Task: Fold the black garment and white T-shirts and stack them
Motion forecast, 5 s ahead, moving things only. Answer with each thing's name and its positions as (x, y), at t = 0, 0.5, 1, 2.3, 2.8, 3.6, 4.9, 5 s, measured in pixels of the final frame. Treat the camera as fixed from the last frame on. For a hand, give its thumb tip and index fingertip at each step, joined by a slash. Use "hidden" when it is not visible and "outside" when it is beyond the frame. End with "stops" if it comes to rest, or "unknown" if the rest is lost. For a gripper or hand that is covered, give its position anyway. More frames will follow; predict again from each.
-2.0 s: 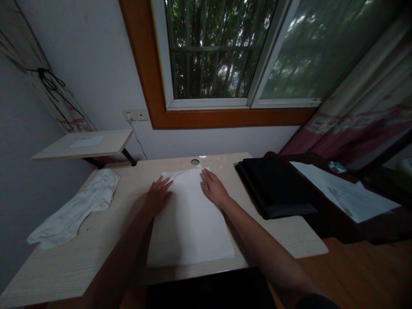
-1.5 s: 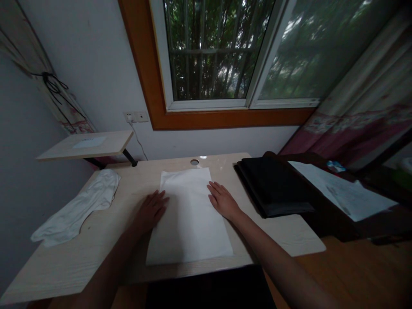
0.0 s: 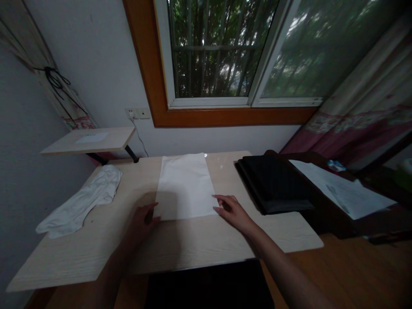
folded white T-shirt: (186, 187) (186, 189) (186, 190) (189, 198) (188, 197) (195, 220) (191, 206) (191, 207)
left hand: (157, 217)/(156, 204) (152, 219)/(157, 212) (152, 224)/(160, 215) (156, 194)/(159, 192) (165, 217)/(153, 191) (161, 177)/(145, 160) (171, 190)/(171, 181) (168, 192)/(169, 183)
right hand: (217, 208)/(214, 197) (221, 212)/(218, 210) (221, 218)/(215, 214) unknown

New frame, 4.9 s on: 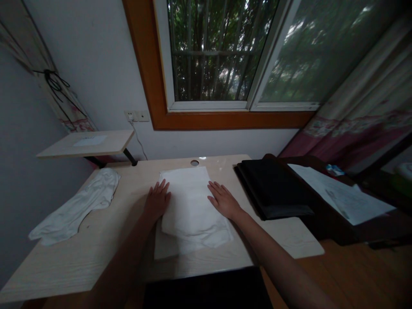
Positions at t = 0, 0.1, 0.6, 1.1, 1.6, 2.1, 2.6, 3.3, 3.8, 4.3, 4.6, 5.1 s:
folded white T-shirt: (189, 211) (190, 212) (190, 212) (190, 212) (190, 212) (190, 212) (190, 212) (190, 212) (189, 212) (189, 214) (187, 215) (185, 204)
left hand: (169, 194)/(170, 185) (166, 196)/(167, 187) (159, 198)/(162, 189) (154, 200)/(162, 188) (154, 200)/(162, 189) (156, 197)/(162, 190) (156, 203)/(163, 195) (162, 224)/(171, 215) (163, 223)/(168, 215) (166, 229)/(170, 221) (165, 226)/(167, 220) (165, 204)/(162, 199)
right hand: (210, 198)/(207, 187) (214, 199)/(210, 189) (219, 198)/(212, 191) (220, 198)/(213, 190) (219, 198)/(213, 192) (219, 198)/(213, 192) (219, 200)/(213, 194) (217, 213)/(211, 206) (215, 217)/(210, 212) (213, 229)/(208, 218) (212, 225)/(209, 223) (210, 198)/(212, 202)

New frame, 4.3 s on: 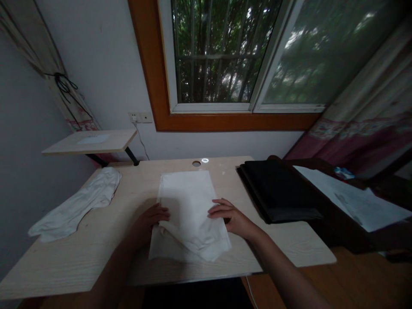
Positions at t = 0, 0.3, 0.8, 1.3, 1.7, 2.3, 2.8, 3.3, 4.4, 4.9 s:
folded white T-shirt: (189, 215) (188, 215) (185, 204) (186, 204) (185, 204) (185, 204) (185, 205) (184, 210) (187, 220) (186, 217)
left hand: (165, 229)/(169, 221) (164, 226)/(166, 220) (164, 203)/(162, 198) (160, 200)/(159, 200) (158, 195)/(155, 200) (158, 200)/(156, 201) (163, 207)/(157, 196) (161, 213)/(159, 201) (160, 209)/(161, 198) (160, 206)/(150, 191)
right hand: (214, 230)/(209, 219) (213, 225)/(210, 224) (211, 199)/(214, 202) (211, 196)/(213, 193) (213, 189)/(214, 190) (211, 190)/(214, 190) (210, 198)/(211, 189) (208, 207)/(208, 199) (212, 201)/(210, 194) (213, 200)/(213, 189)

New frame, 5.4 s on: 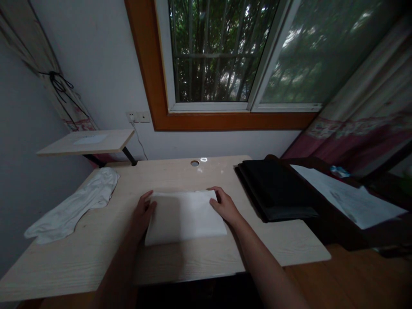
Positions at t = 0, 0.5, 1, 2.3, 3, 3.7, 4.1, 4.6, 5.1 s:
left hand: (155, 201)/(151, 192) (159, 195)/(160, 186) (157, 194)/(157, 187) (158, 196)/(159, 189) (158, 196)/(160, 189) (158, 192)/(158, 187) (157, 192)/(156, 184) (156, 192)/(151, 181) (157, 195)/(162, 188)
right hand: (213, 201)/(210, 190) (214, 194)/(212, 189) (213, 192)/(211, 187) (207, 198)/(208, 186) (207, 198)/(212, 182) (210, 190)/(210, 184) (211, 187)/(209, 181) (210, 183)/(209, 179) (200, 191)/(196, 182)

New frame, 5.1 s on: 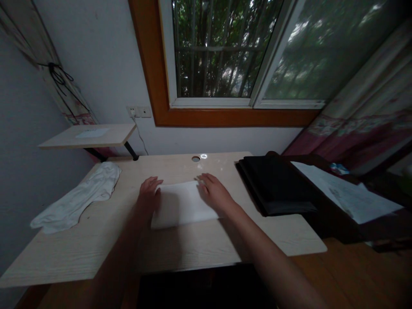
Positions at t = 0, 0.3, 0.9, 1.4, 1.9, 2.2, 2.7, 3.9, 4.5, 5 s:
left hand: (159, 189)/(164, 182) (184, 199)/(186, 188) (161, 198)/(163, 189) (169, 231)/(173, 211) (155, 227)/(164, 216) (153, 215)/(158, 204) (158, 185)/(157, 190) (158, 196)/(160, 185) (150, 197)/(157, 185) (148, 197)/(156, 185)
right hand: (202, 185)/(198, 176) (186, 198)/(185, 186) (215, 194)/(213, 182) (217, 223)/(210, 211) (222, 218)/(215, 211) (227, 203)/(222, 199) (215, 177)/(215, 171) (222, 195)/(218, 186) (225, 192)/(220, 186) (225, 191)/(220, 185)

